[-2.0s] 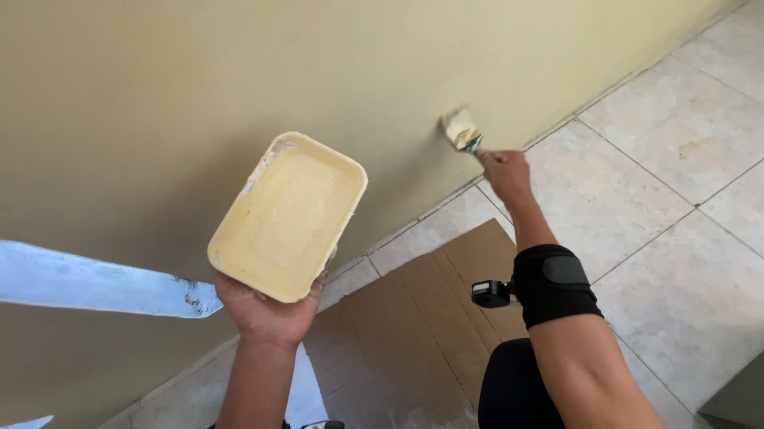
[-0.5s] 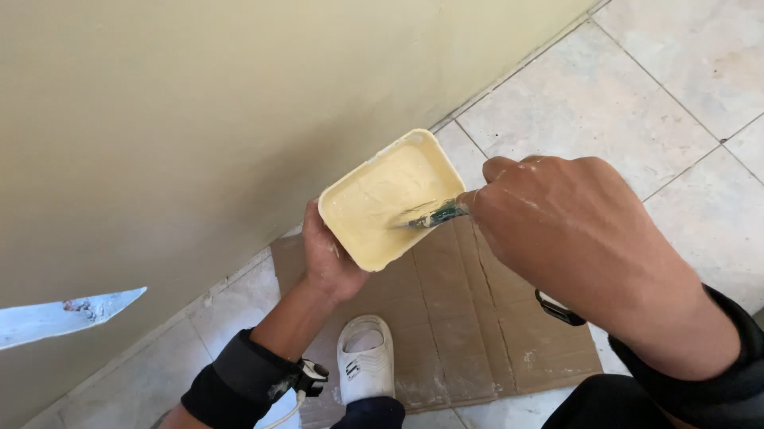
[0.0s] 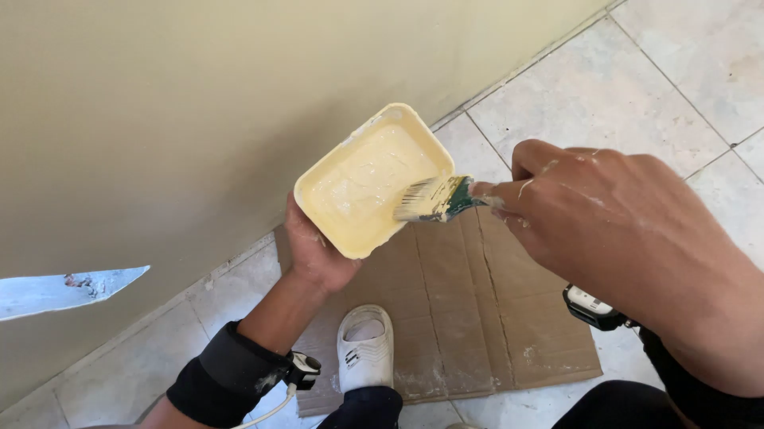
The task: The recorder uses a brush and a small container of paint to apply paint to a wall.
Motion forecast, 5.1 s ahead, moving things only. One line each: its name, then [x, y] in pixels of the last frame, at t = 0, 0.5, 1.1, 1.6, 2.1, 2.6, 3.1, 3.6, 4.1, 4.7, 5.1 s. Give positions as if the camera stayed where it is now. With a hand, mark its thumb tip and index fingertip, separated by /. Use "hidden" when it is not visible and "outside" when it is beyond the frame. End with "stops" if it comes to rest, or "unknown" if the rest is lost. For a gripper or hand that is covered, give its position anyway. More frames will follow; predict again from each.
yellow plastic paint tub: [375, 181] [343, 171] [333, 175] [340, 186] [337, 196] [350, 198] [341, 200] [327, 227] [316, 219] [300, 207] [309, 187]
green-handled paintbrush: [451, 198] [462, 189] [464, 178] [486, 92] [458, 110] [482, 37] [471, 9] [428, 151] [426, 115] [405, 178] [430, 79]
left hand: [300, 180]/[353, 163] [271, 180]/[322, 159] [270, 185]/[315, 162] [273, 185]/[318, 169] [272, 194]/[314, 181] [284, 192]/[328, 177] [278, 194]/[321, 181] [268, 223]/[305, 208] [260, 216]/[302, 202] [235, 212]/[287, 190] [243, 193]/[299, 171]
right hand: [516, 204]/[505, 202] [535, 219]/[492, 188] [515, 167]/[500, 175] [504, 121]/[496, 125] [474, 122]/[474, 135] [505, 64]/[502, 95] [498, 38]/[493, 77] [437, 157]/[438, 163] [442, 129]/[439, 149] [415, 180]/[423, 194] [455, 99]/[453, 128]

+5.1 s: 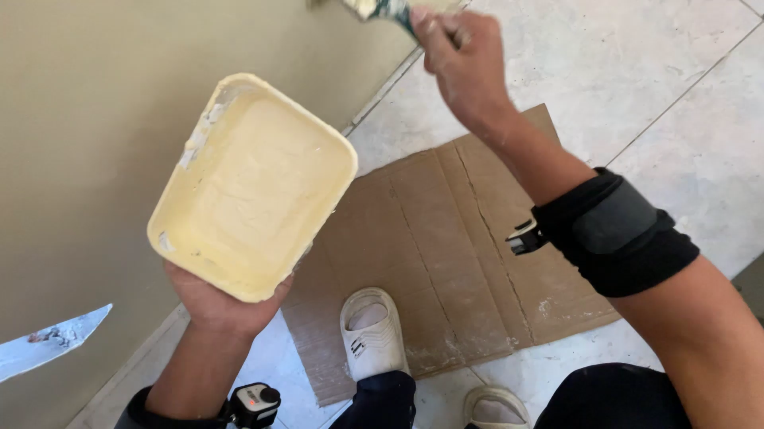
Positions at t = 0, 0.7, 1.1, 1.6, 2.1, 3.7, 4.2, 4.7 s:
yellow plastic paint tub: [253, 187] [275, 207] [275, 204] [259, 226] [258, 218] hidden hidden hidden
green-handled paintbrush: [376, 6] [409, 50] [417, 28] outside [424, 26] hidden hidden hidden
left hand: [171, 217]/[235, 172] [197, 223]/[253, 190] [194, 218]/[250, 185] [186, 237]/[238, 203] [182, 230]/[238, 198] unknown
right hand: [414, 27]/[420, 67] [421, 44]/[436, 67] outside outside/[450, 14] [437, 31]/[442, 43] unknown

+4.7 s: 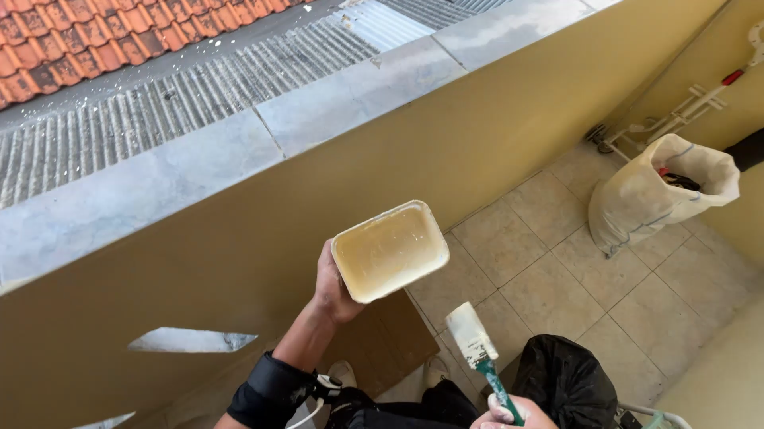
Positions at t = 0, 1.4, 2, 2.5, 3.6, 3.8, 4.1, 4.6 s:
yellow plastic paint tub: [389, 251] [437, 258] [451, 255] [442, 247] [426, 233] [402, 241] [356, 239] [322, 216]
green-handled paintbrush: [480, 354] [544, 260] [517, 255] [511, 254] [528, 241] [516, 218] [468, 230] [485, 231]
left hand: [341, 235]/[379, 235] [391, 259]/[422, 243] [408, 255]/[437, 243] [402, 257]/[429, 235] [391, 249]/[414, 226] [371, 258]/[392, 233] [320, 259]/[344, 232] [281, 233]/[307, 207]
right hand: [496, 418]/[513, 409] [575, 281]/[573, 287] [543, 263]/[549, 265] [544, 268]/[530, 255] [554, 246]/[544, 261] [534, 233]/[523, 244] [485, 244]/[477, 253] [499, 243]/[492, 254]

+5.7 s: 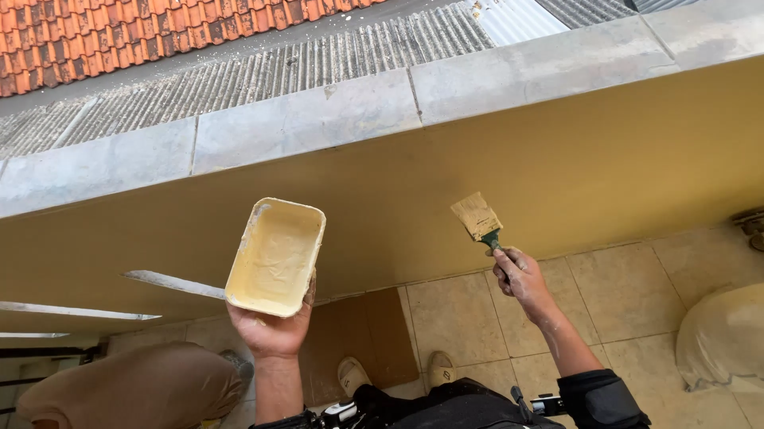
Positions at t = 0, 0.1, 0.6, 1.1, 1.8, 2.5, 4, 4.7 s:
yellow plastic paint tub: [276, 256] [272, 256] [276, 240] [269, 233] [272, 238] [255, 239] [210, 236] [209, 237]
green-handled paintbrush: [486, 229] [489, 224] [490, 214] [492, 219] [429, 203] [422, 224] [370, 222] [382, 250]
left hand: [229, 281]/[256, 243] [226, 281]/[255, 243] [227, 276]/[253, 233] [225, 276]/[246, 230] [226, 281]/[247, 234] [207, 270]/[233, 232] [157, 249]/[187, 226] [154, 249]/[189, 221]
right hand: [497, 252]/[492, 261] [499, 246]/[490, 252] [502, 239]/[492, 242] [502, 243]/[498, 250] [440, 226]/[436, 233] [430, 243]/[419, 253] [378, 236]/[373, 246] [384, 265]/[379, 273]

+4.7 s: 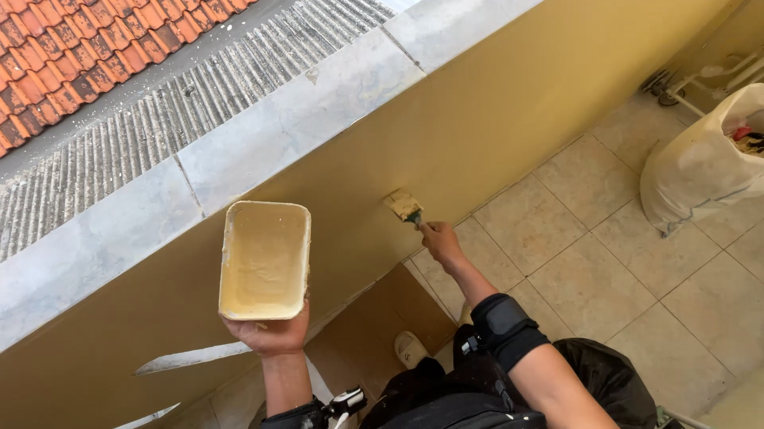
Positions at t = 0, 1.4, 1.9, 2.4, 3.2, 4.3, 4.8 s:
yellow plastic paint tub: [265, 261] [296, 261] [284, 270] [276, 281] [260, 326] [358, 242] [364, 243]
green-handled paintbrush: [411, 212] [417, 200] [392, 249] [406, 161] [396, 225] [444, 154] [436, 58]
left hand: [219, 296]/[238, 255] [247, 289]/[269, 255] [237, 301]/[262, 264] [236, 329]/[252, 279] [231, 384]/[233, 331] [307, 273]/[331, 238] [317, 271]/[338, 237]
right hand: [420, 225]/[417, 234] [432, 217]/[427, 215] [409, 264]/[410, 259] [426, 184]/[419, 188] [413, 227]/[415, 237] [456, 157]/[449, 169] [455, 79]/[442, 91]

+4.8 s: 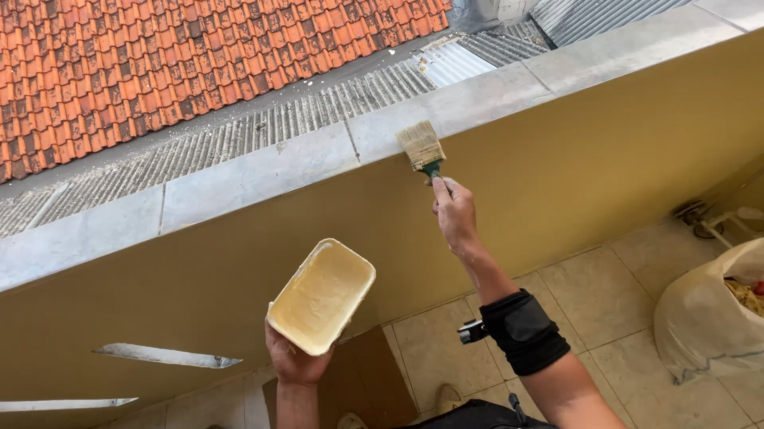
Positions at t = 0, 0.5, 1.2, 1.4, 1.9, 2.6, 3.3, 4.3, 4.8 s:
yellow plastic paint tub: [321, 297] [322, 300] [330, 295] [324, 292] [323, 287] [321, 284] [303, 297] [247, 292] [229, 291]
green-handled paintbrush: [427, 160] [443, 224] [452, 184] [446, 216] [445, 179] [439, 184] [340, 306] [285, 313] [305, 323]
left hand: [271, 309]/[299, 284] [270, 311]/[299, 288] [280, 308]/[308, 285] [274, 308]/[301, 284] [274, 305]/[302, 279] [266, 299]/[296, 272] [250, 311]/[261, 339] [190, 328]/[215, 311] [181, 315]/[212, 289]
right hand: [439, 180]/[428, 186] [448, 234]/[442, 243] [464, 206]/[453, 213] [456, 227]/[450, 235] [456, 206]/[460, 196] [454, 209]/[456, 190] [372, 308]/[355, 299] [328, 337]/[299, 315] [336, 356]/[315, 329]

